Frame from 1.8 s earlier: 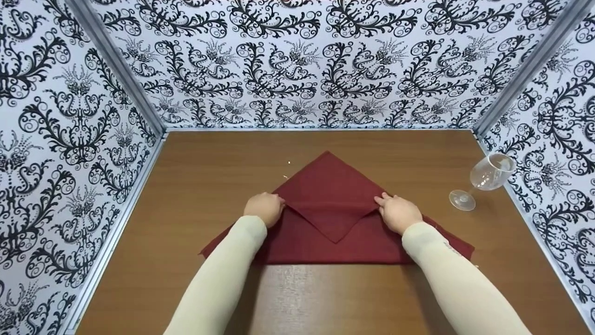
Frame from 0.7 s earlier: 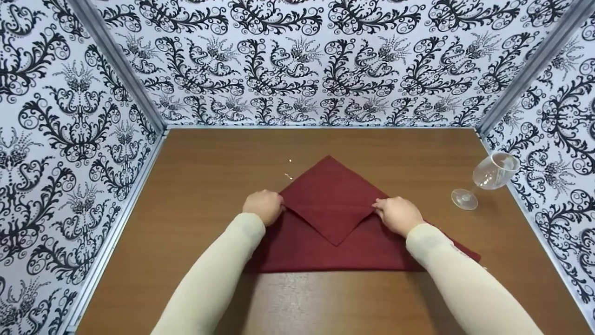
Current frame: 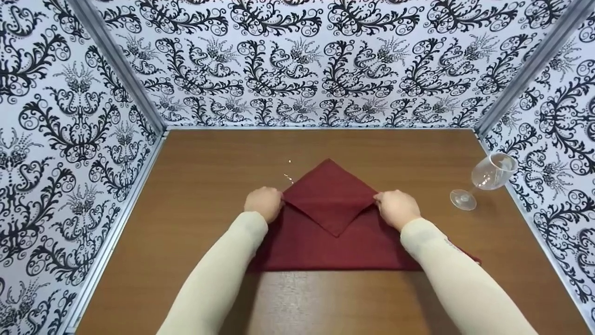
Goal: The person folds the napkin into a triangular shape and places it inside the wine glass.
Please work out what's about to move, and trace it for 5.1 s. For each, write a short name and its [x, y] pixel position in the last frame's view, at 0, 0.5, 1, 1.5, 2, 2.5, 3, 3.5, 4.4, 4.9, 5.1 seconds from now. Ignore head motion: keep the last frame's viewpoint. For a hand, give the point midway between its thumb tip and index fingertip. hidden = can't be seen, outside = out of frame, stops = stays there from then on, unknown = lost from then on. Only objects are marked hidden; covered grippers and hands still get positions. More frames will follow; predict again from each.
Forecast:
left hand: [284, 208] [280, 206] [295, 205] [296, 201] [305, 211] [306, 206] [307, 205] [310, 203] [313, 205] [310, 196] [310, 197]
right hand: [376, 204] [376, 204] [365, 201] [363, 196] [361, 203] [359, 200] [358, 206] [356, 197] [354, 197] [354, 189] [353, 192]

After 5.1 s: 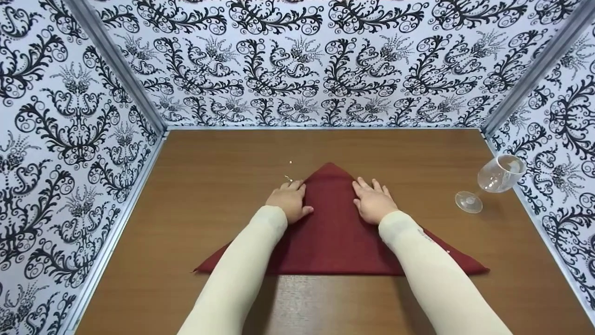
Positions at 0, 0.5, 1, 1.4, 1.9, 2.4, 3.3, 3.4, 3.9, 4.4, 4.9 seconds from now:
dark red cloth napkin: [335, 229] [334, 229] [334, 229] [334, 228] [335, 226] [334, 225] [333, 222] [333, 222] [334, 219] [334, 215] [334, 214]
left hand: [311, 199] [309, 199] [314, 224] [311, 231] [311, 229] unknown
right hand: [355, 194] [352, 202] [352, 220] unknown

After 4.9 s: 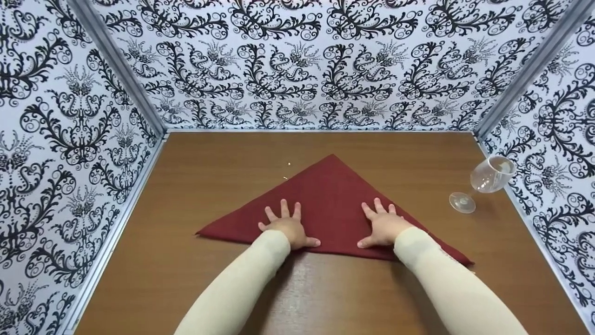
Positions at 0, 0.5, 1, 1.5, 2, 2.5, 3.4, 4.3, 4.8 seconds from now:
dark red cloth napkin: [332, 214] [330, 211] [330, 209] [329, 206] [328, 205] [328, 204] [328, 202] stops

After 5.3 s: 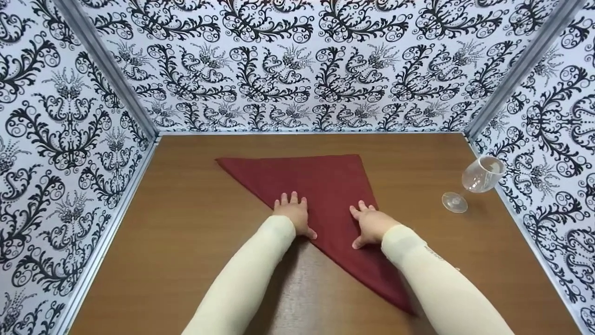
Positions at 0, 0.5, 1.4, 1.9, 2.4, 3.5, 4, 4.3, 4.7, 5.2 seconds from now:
left hand: [314, 219] [327, 227] [334, 230] unknown
right hand: [354, 229] [353, 228] [349, 230] [352, 223] [352, 227] [354, 221] [355, 219] [354, 214] stops

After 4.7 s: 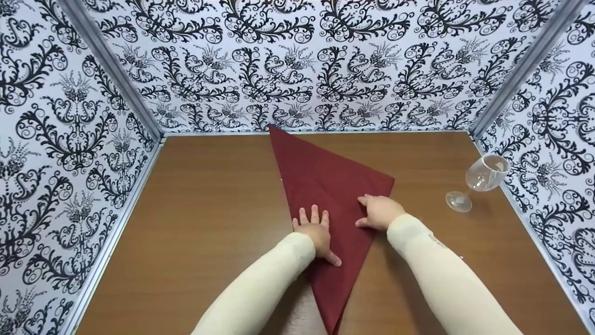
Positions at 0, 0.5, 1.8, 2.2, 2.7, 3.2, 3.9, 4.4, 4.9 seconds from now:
dark red cloth napkin: [336, 203] [334, 204] [333, 208] [332, 209] [331, 210] [329, 211] stops

